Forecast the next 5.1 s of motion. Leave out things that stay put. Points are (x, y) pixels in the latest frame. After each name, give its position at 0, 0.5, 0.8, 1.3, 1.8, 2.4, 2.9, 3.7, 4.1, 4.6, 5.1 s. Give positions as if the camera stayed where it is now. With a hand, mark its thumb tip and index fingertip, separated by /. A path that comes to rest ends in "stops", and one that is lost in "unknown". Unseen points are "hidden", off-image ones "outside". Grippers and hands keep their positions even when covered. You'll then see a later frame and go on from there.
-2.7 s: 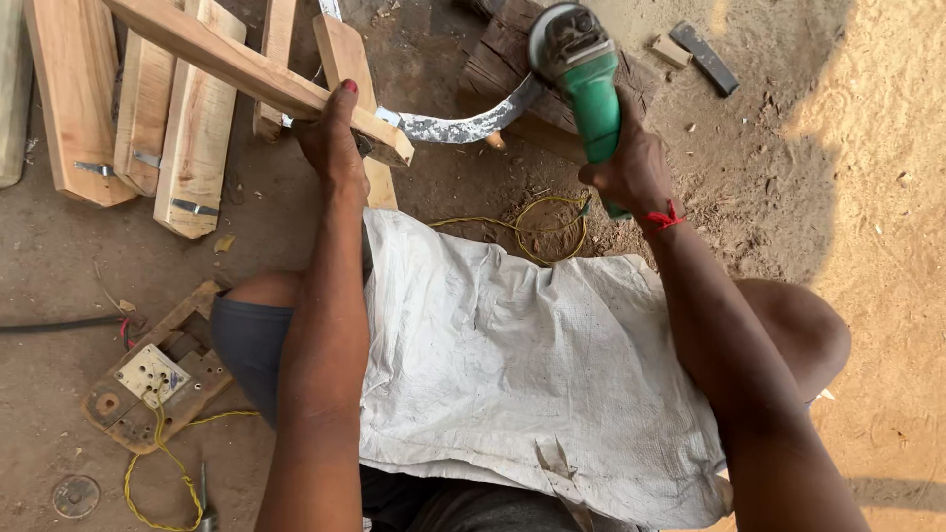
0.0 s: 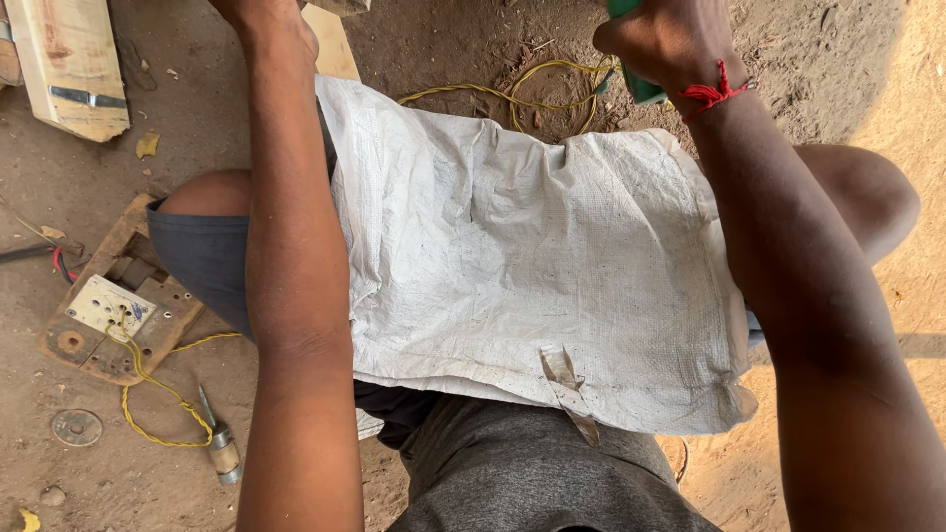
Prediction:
green angle grinder: (627, 12) (591, 29) (596, 8) (558, 7) outside outside outside (505, 26) outside (519, 1) (524, 20)
right hand: (613, 60)/outside (598, 62)/outside (579, 66)/outside (562, 98)/(593, 20) (572, 103)/(603, 19) (583, 53)/outside (568, 82)/(602, 18) (509, 129)/(533, 50) (584, 41)/outside (521, 112)/(550, 42) (532, 121)/(556, 53)

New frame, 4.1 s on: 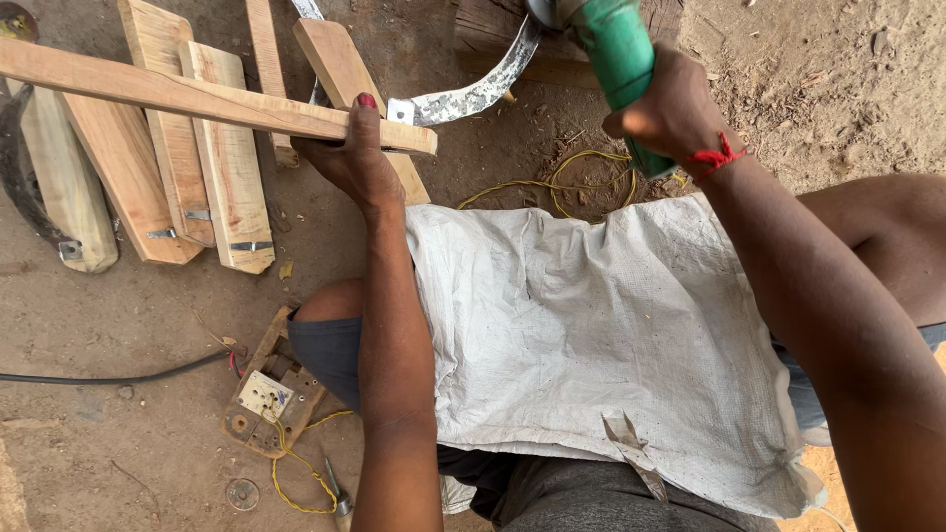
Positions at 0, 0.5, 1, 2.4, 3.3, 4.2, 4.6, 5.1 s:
green angle grinder: (615, 41) (546, 110) (555, 120) (586, 87) (582, 98) outside outside (640, 29)
wooden board with curved blade: (214, 102) (222, 103) (223, 104) (215, 108) (208, 100) (352, 143) (546, 168) (551, 206)
left hand: (363, 106)/(296, 110) (372, 107)/(316, 104) (370, 106)/(308, 109) (373, 110)/(317, 106) (375, 106)/(319, 102) (235, 163)/(257, 61) (573, 235)/(558, 194) (597, 277)/(572, 230)
right hand: (616, 122)/(638, 68) (564, 196)/(582, 133) (577, 200)/(591, 138) (600, 170)/(615, 105) (597, 182)/(614, 110) (656, 77)/(670, 18) (697, 68)/(712, 0) (680, 107)/(669, 33)

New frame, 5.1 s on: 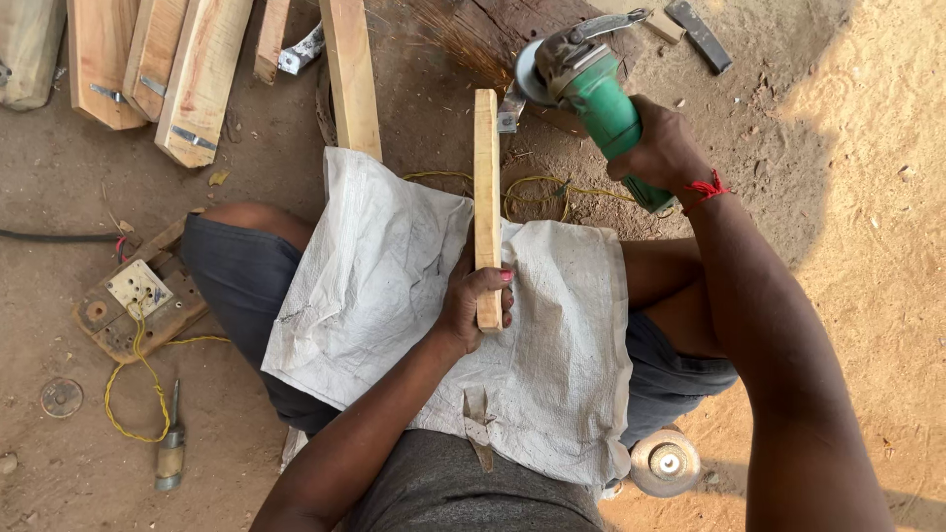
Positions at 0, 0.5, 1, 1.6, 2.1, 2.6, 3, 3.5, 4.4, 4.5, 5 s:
green angle grinder: (599, 100) (593, 99) (582, 121) (637, 78) (568, 127) (551, 135) (558, 123) (552, 143) (551, 143) (547, 146) (579, 105)
wooden board with curved blade: (486, 207) (491, 226) (497, 249) (498, 270) (466, 253) (454, 243) (458, 245) (458, 244) (461, 260) (461, 264) (471, 283)
left hand: (505, 277)/(499, 239) (516, 298)/(497, 247) (534, 323)/(488, 257) (540, 347)/(506, 289) (491, 336)/(484, 290) (477, 322)/(472, 286) (482, 322)/(479, 292) (481, 325)/(482, 299) (485, 339)/(492, 320) (483, 345)/(489, 325) (504, 361)/(516, 356)
right hand: (612, 172)/(619, 114) (600, 175)/(615, 116) (596, 179)/(614, 127) (613, 149)/(651, 112) (581, 193)/(590, 139) (571, 205)/(578, 144) (570, 199)/(584, 141) (570, 208)/(575, 143) (567, 209)/(571, 136) (566, 208)/(577, 147) (580, 180)/(603, 136)

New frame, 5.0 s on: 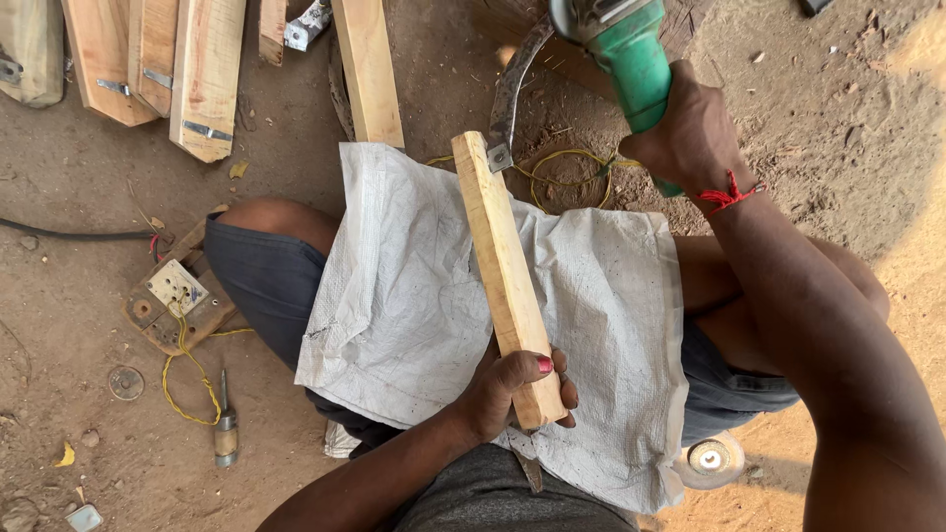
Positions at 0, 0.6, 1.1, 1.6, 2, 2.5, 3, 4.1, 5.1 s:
green angle grinder: (633, 59) (614, 82) (730, 33) (701, 30) (664, 1) (599, 73) (569, 83) (558, 78) (602, 109)
wooden board with curved blade: (507, 278) (511, 283) (472, 277) (296, 49) (283, 42) (283, 35) (291, 45) (296, 44) (451, 222)
left hand: (543, 366)/(556, 354) (550, 366)/(546, 335) (485, 364)/(411, 245) (274, 37)/(234, 7) (233, 21)/(233, 11) (226, 5)/(243, 6) (230, 19)/(234, 7) (236, 19)/outside (463, 269)/(454, 258)
right hand: (631, 150)/(660, 96) (628, 165)/(652, 110) (690, 114)/(715, 77) (669, 122)/(702, 78) (650, 87)/(684, 33) (586, 162)/(620, 109) (561, 167)/(589, 101) (558, 163)/(584, 98) (613, 199)/(632, 146)

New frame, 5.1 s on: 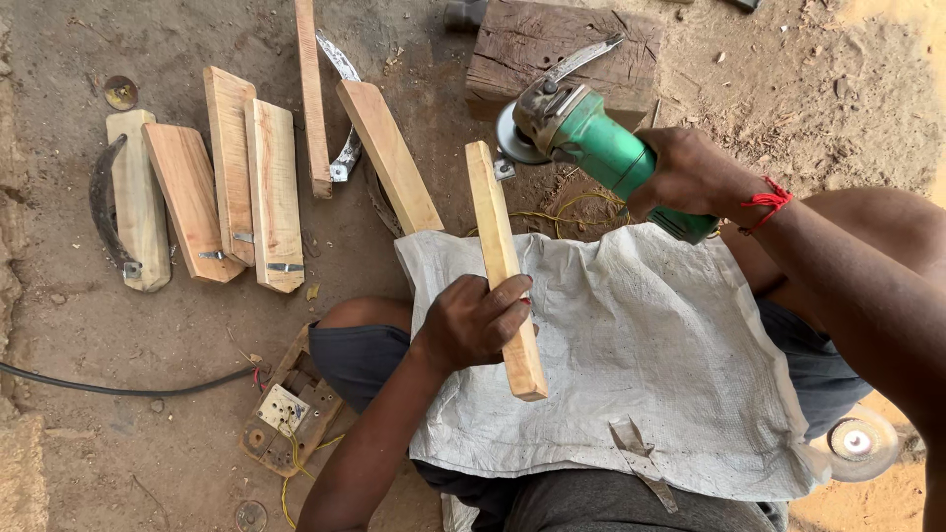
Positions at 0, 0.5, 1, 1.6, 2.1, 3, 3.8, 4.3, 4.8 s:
green angle grinder: (597, 145) (629, 99) (699, 68) (651, 82) (634, 89) (582, 96) (578, 121) (573, 126) (606, 77)
wooden board with curved blade: (504, 269) (542, 274) (386, 232) (417, 172) (416, 156) stops
left hand: (524, 314)/(513, 304) (559, 323)/(549, 313) (346, 239)/(310, 219) (368, 177)/(385, 206) (652, 132)/(641, 185) (620, 97)/(613, 105) (619, 120)/(604, 127) (606, 140)/(603, 141) (656, 104)/(646, 107)
right hand: (637, 214)/(636, 165) (653, 164)/(670, 121) (681, 132)/(704, 97) (661, 145)/(682, 101) (641, 146)/(673, 114) (677, 329)/(655, 234) (512, 453)/(491, 420) (654, 415)/(641, 362) (614, 184)/(636, 74)

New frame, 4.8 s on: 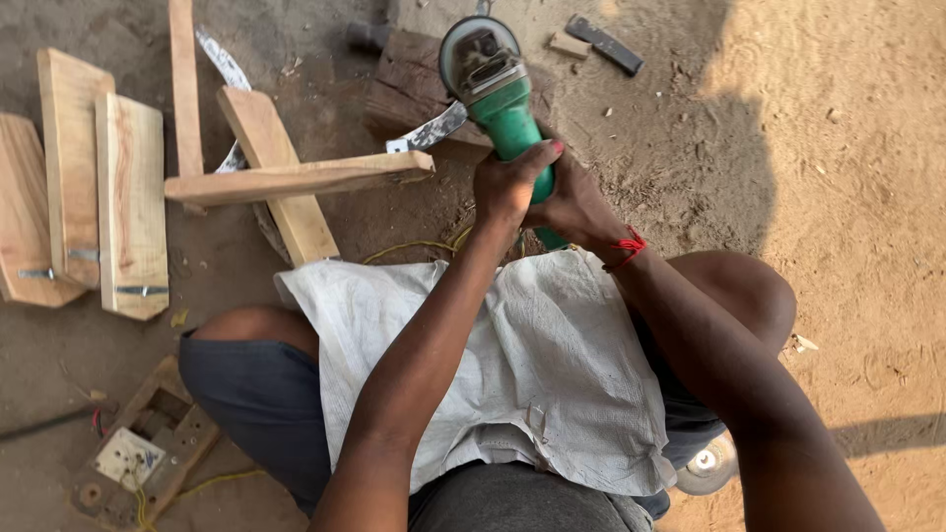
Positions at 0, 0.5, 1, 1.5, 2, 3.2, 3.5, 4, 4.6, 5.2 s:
green angle grinder: (507, 118) (501, 152) (511, 137) (507, 134) (522, 144) (562, 121) (577, 142) (559, 142) (543, 143) (525, 153)
left hand: (550, 149)/(543, 149) (548, 151)/(548, 157) (556, 149)/(551, 177) (547, 144)/(554, 161) (561, 154)/(573, 154) (603, 114)/(603, 118) (602, 113)/(602, 114) (595, 130)/(597, 136) (569, 143)/(575, 139) (554, 156)/(566, 150)
right hand: (511, 221)/(533, 120) (517, 222)/(520, 151) (512, 213)/(522, 172) (503, 211)/(518, 183) (521, 218)/(537, 178) (556, 179)/(557, 140) (550, 181)/(555, 148) (545, 196)/(554, 167) (535, 203)/(542, 169) (519, 205)/(536, 176)

